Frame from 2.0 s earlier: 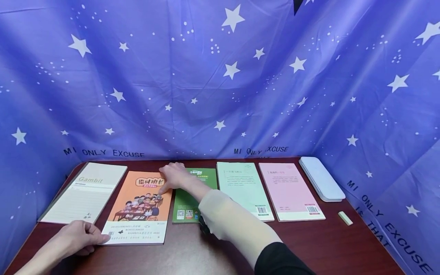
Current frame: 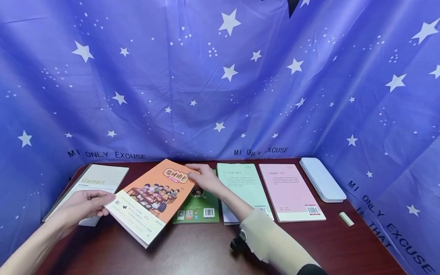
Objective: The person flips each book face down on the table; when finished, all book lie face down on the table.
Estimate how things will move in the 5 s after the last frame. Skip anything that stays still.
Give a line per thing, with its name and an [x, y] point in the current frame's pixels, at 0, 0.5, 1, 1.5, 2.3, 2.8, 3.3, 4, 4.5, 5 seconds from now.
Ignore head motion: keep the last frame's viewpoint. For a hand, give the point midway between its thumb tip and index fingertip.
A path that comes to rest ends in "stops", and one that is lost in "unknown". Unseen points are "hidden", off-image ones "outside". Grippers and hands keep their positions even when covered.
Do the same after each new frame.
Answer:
orange illustrated book: [154, 200] [174, 190] [196, 185] [213, 183] [211, 180] [211, 178] [211, 178] [212, 177] [214, 172] [214, 166]
left hand: [116, 200] [134, 182] [158, 175] [176, 170] stops
right hand: [188, 170] [210, 167] [233, 165] [250, 166] [247, 172] [247, 172] [247, 173] [247, 172] [249, 169] [252, 166]

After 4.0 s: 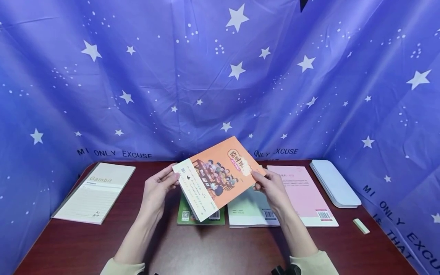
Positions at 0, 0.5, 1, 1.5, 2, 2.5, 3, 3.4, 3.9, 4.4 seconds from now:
orange illustrated book: [218, 178] [220, 173] [220, 167] [222, 164] [222, 164] [222, 168] [223, 173] stops
right hand: [255, 173] [256, 171] [259, 167] [264, 163] [266, 160] [266, 161] [263, 164] [265, 162] stops

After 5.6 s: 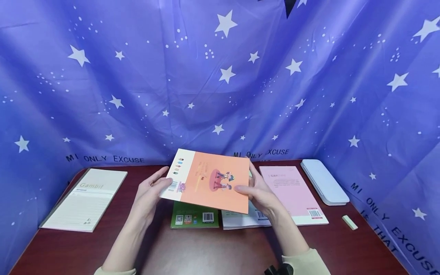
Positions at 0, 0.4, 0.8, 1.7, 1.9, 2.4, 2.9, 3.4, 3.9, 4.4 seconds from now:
orange illustrated book: [208, 180] [201, 179] [185, 187] [155, 196] [149, 198] [141, 200] stops
left hand: [173, 173] [165, 175] [151, 180] [119, 193] [117, 198] [116, 214] stops
right hand: [243, 172] [235, 172] [216, 174] [189, 176] [184, 175] [172, 174] [169, 177] stops

